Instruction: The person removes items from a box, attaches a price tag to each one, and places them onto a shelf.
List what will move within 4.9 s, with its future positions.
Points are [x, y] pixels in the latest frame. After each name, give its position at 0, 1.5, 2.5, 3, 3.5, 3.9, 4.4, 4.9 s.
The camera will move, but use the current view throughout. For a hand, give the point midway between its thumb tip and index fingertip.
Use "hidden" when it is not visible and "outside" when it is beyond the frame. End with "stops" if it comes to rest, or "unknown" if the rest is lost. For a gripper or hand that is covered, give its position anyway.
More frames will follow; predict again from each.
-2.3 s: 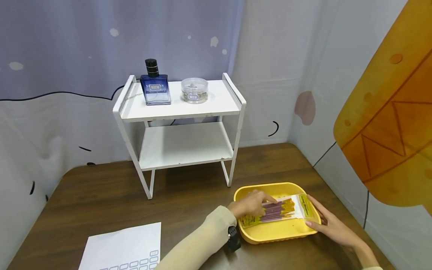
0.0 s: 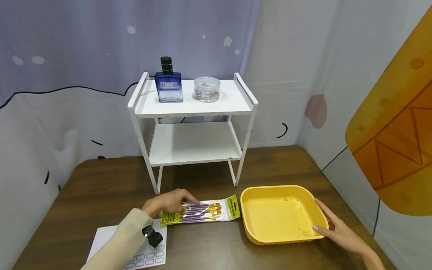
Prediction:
white sheet of price labels: [134, 250] [134, 250] [133, 252] [133, 256] [172, 252] [176, 248] [182, 230] [202, 218]
small blue-bordered price sticker: [160, 248] [160, 248] [161, 250] [162, 257] [201, 256] [207, 250] [209, 238] [209, 229]
left hand: [189, 208] [160, 211] [144, 229] [146, 233] [181, 229] [188, 220] [189, 206] [201, 228]
right hand: [310, 209] [312, 205] [300, 188] [249, 201] [208, 231] [205, 239] [207, 229] [209, 220]

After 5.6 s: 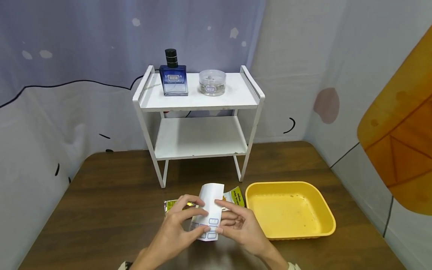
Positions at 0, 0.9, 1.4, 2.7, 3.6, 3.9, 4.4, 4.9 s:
white sheet of price labels: [208, 210] [211, 206] stops

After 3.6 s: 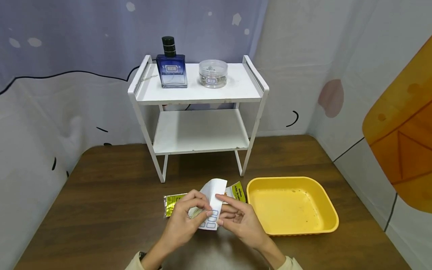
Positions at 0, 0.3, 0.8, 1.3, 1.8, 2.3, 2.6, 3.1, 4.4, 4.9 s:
pack of purple paintbrushes: [174, 204] [174, 204] [174, 204] [174, 204] [174, 204] [174, 204] [174, 204] [174, 204] [203, 203] [203, 206]
white sheet of price labels: [211, 202] [213, 201] [214, 204] [212, 205] [155, 210] [119, 235] [114, 237] [103, 244] stops
small blue-bordered price sticker: [213, 212] [213, 212] [211, 213] [208, 213] [143, 179] [134, 178] [134, 178] [143, 182] [197, 202] [196, 206]
left hand: [210, 211] [210, 211] [210, 212] [205, 212] [137, 181] [129, 177] [130, 178] [140, 181] [192, 200] [191, 204]
right hand: [214, 208] [214, 207] [214, 206] [213, 207] [181, 205] [153, 225] [145, 231] [163, 219] [207, 201] [208, 205]

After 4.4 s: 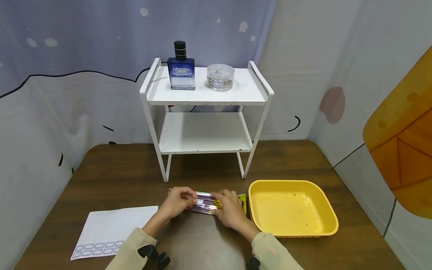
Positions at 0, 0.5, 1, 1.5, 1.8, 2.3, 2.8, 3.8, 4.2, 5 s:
left hand: [195, 199] [194, 203] [196, 202] [198, 201] [198, 201] [194, 199] [190, 198] [173, 179] [152, 151] [149, 126]

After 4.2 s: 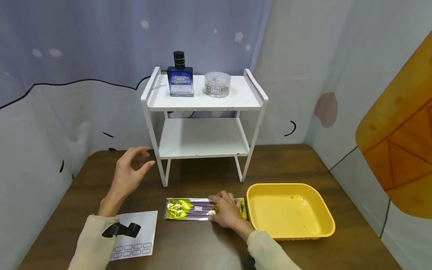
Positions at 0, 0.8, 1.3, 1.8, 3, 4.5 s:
pack of purple paintbrushes: [205, 209] [205, 209] [205, 209] [204, 211] [204, 218] [208, 203]
left hand: [152, 156] [149, 131] stops
right hand: [207, 206] [207, 206] [206, 206] [205, 208] [203, 213] [206, 195]

